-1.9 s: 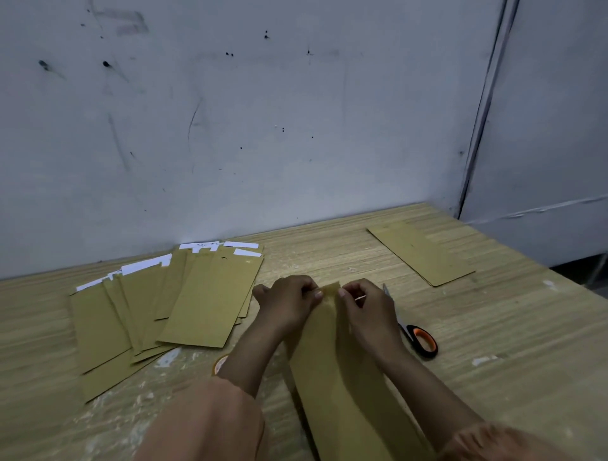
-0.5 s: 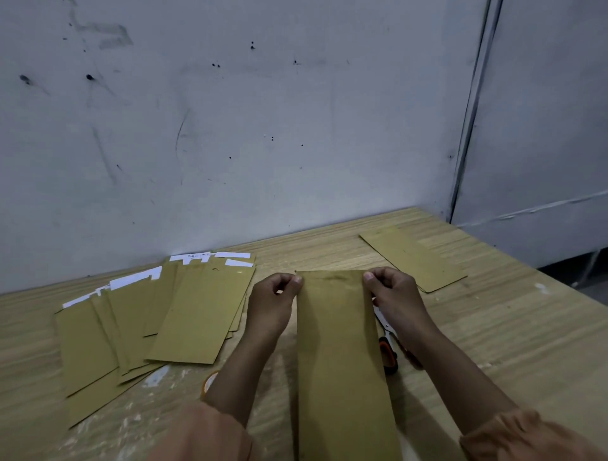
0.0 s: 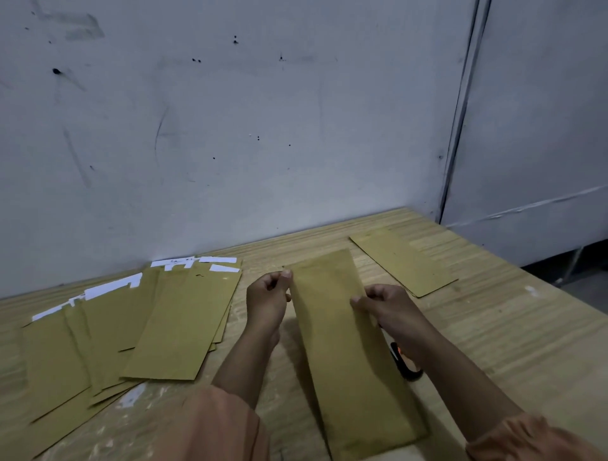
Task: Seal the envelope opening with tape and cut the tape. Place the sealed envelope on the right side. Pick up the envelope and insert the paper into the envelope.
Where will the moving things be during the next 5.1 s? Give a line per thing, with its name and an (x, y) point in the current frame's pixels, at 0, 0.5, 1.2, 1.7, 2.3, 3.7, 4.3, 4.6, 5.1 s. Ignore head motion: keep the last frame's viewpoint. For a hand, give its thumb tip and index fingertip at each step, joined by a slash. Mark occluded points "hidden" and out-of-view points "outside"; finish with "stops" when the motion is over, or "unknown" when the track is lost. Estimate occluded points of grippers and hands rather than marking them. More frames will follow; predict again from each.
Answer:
brown paper envelope: (353, 350) (394, 308) (403, 262) (399, 255) (404, 261) stops
brown paper envelope: (183, 322) (183, 322) (183, 322) (183, 322) (183, 322) (184, 322) (197, 382) (215, 403) (228, 432)
white paper sheet: (224, 269) (224, 269) (224, 269) (224, 269) (224, 269) (241, 250) (284, 332) (285, 333) hidden
left hand: (288, 269)/(295, 276) (358, 282)/(357, 281) (378, 252)/(374, 250) (377, 254)/(374, 253) (254, 282)/(250, 287) (144, 283)/(152, 293) (160, 330)/(160, 357) (187, 347)/(190, 369) (217, 366)/(211, 387)
right hand: (350, 293)/(345, 295) (394, 263)/(401, 257) (420, 248)/(421, 240) (411, 247)/(412, 244) (274, 293)/(278, 283) (237, 240)/(239, 236) (263, 341)/(251, 304) (275, 359)/(270, 317) (290, 339)/(285, 330)

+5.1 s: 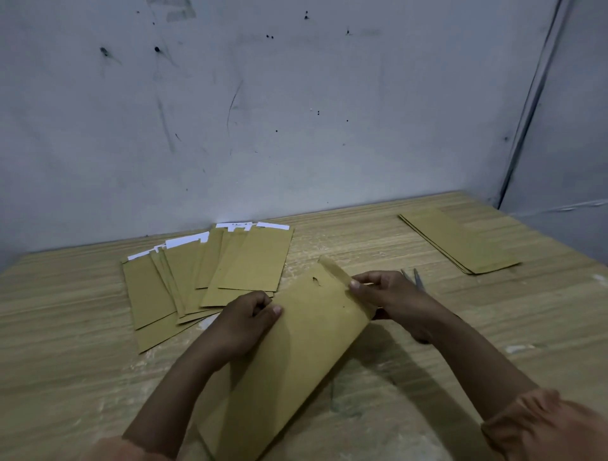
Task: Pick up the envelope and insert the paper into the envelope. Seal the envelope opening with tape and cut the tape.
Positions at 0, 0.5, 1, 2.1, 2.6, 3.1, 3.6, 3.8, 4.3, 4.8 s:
brown paper envelope: (285, 361) (323, 379) (331, 385) (336, 393) (335, 385) (337, 384) (335, 368) stops
roll of clear yellowish tape: (261, 336) (261, 336) (261, 336) (261, 336) (263, 336) (268, 330) (293, 296) (304, 288) (318, 293) (313, 280)
left hand: (281, 302)/(276, 318) (325, 299)/(314, 278) (332, 303)/(334, 277) (333, 314)/(328, 291) (274, 346)/(262, 333) (274, 338)/(263, 339) (297, 305)/(288, 306) (305, 304)/(296, 297) (330, 291)/(317, 290) (335, 273)/(317, 282)
right hand: (345, 288)/(341, 281) (351, 291)/(342, 287) (353, 320)/(352, 318) (336, 308)/(331, 292) (330, 306)/(324, 293) (322, 306)/(318, 285) (314, 295)/(307, 276) (316, 291)/(310, 278) (330, 286)/(330, 289) (343, 273)/(346, 283)

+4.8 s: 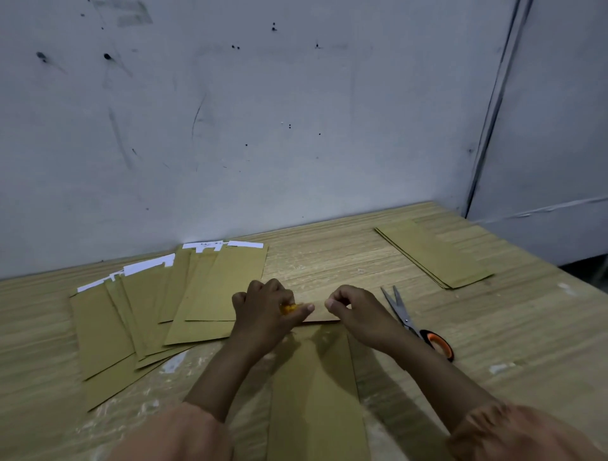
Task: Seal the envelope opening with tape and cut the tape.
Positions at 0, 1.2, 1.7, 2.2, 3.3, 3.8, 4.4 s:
roll of clear yellowish tape: (291, 308) (274, 300) (279, 309) (282, 313) hidden hidden hidden
left hand: (314, 299)/(295, 309) (287, 294)/(277, 303) (289, 302)/(289, 304) (289, 311)/(288, 313) (290, 314)/(285, 309) (284, 309)/(284, 301) (283, 308)/(284, 301)
right hand: (323, 298)/(326, 309) (336, 303)/(335, 315) (334, 313)/(341, 320) (330, 314)/(343, 319) (327, 318)/(341, 321) (329, 320)/(339, 317) (337, 323)/(362, 320)

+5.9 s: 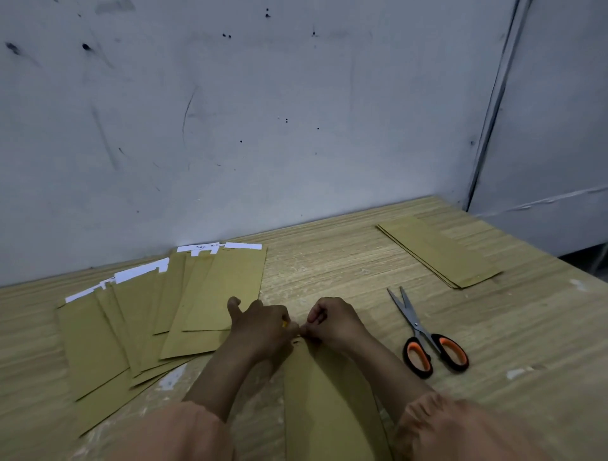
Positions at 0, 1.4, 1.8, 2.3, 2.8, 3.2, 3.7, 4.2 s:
brown paper envelope: (333, 404) (331, 411) (331, 407) (328, 404) (335, 400) (341, 400) (345, 408) (346, 417)
left hand: (295, 315)/(287, 322) (278, 325)/(270, 330) (276, 326)/(267, 320) (270, 318)/(256, 331) (260, 322)/(263, 320) (258, 329)/(257, 328) (265, 324)/(254, 336) (258, 329)/(258, 335)
right hand: (296, 328)/(307, 322) (288, 330)/(305, 320) (288, 330)/(303, 320) (283, 331)/(301, 323) stops

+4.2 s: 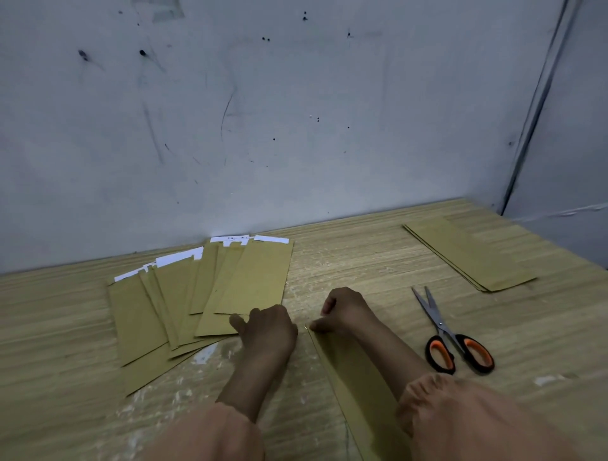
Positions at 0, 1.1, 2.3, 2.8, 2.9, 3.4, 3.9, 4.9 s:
brown paper envelope: (369, 392) outside stops
black and orange scissors: (447, 333) (411, 334) (332, 369) (332, 369) (332, 369) (332, 370) (334, 368) (329, 377)
left hand: (283, 317)/(284, 322) (288, 311)/(282, 325) (292, 312)/(283, 327) (289, 309)/(280, 323) (288, 309)/(279, 322) (286, 312)/(280, 321) (275, 308)/(274, 315) (262, 344)/(253, 344)
right hand: (307, 324)/(324, 314) (406, 335)/(422, 323) (324, 334)/(319, 379) (326, 336)/(321, 378) (325, 337)/(319, 378) (322, 336)/(316, 379) (321, 331)/(317, 376) (313, 340)/(313, 386)

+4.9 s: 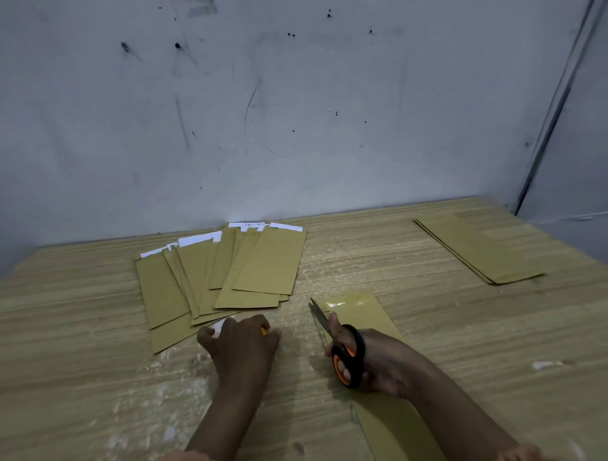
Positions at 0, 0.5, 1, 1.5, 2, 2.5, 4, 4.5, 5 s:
brown paper envelope: (385, 404) (385, 404) (385, 404) (385, 404) (410, 399) (408, 372) (407, 336) (440, 326) (476, 288)
roll of clear yellowish tape: (264, 331) (266, 342) hidden hidden hidden hidden (259, 345) stops
black and orange scissors: (338, 343) (343, 345) (349, 340) (362, 338) (376, 334) (433, 323) (503, 309) stops
left hand: (276, 317)/(268, 317) (285, 321)/(267, 308) (282, 308)/(264, 297) (301, 287)/(313, 292) (314, 304)/(309, 314) (321, 291)/(320, 299) (341, 274)/(339, 276) (354, 262)/(357, 270) (369, 236)/(370, 237)
right hand: (324, 311)/(322, 355) (323, 313)/(321, 355) (327, 306)/(324, 352) (341, 299)/(333, 355) (346, 301)/(343, 356) (381, 323)/(401, 345) (390, 269)/(391, 263) (406, 256)/(407, 252) (433, 264)/(432, 258)

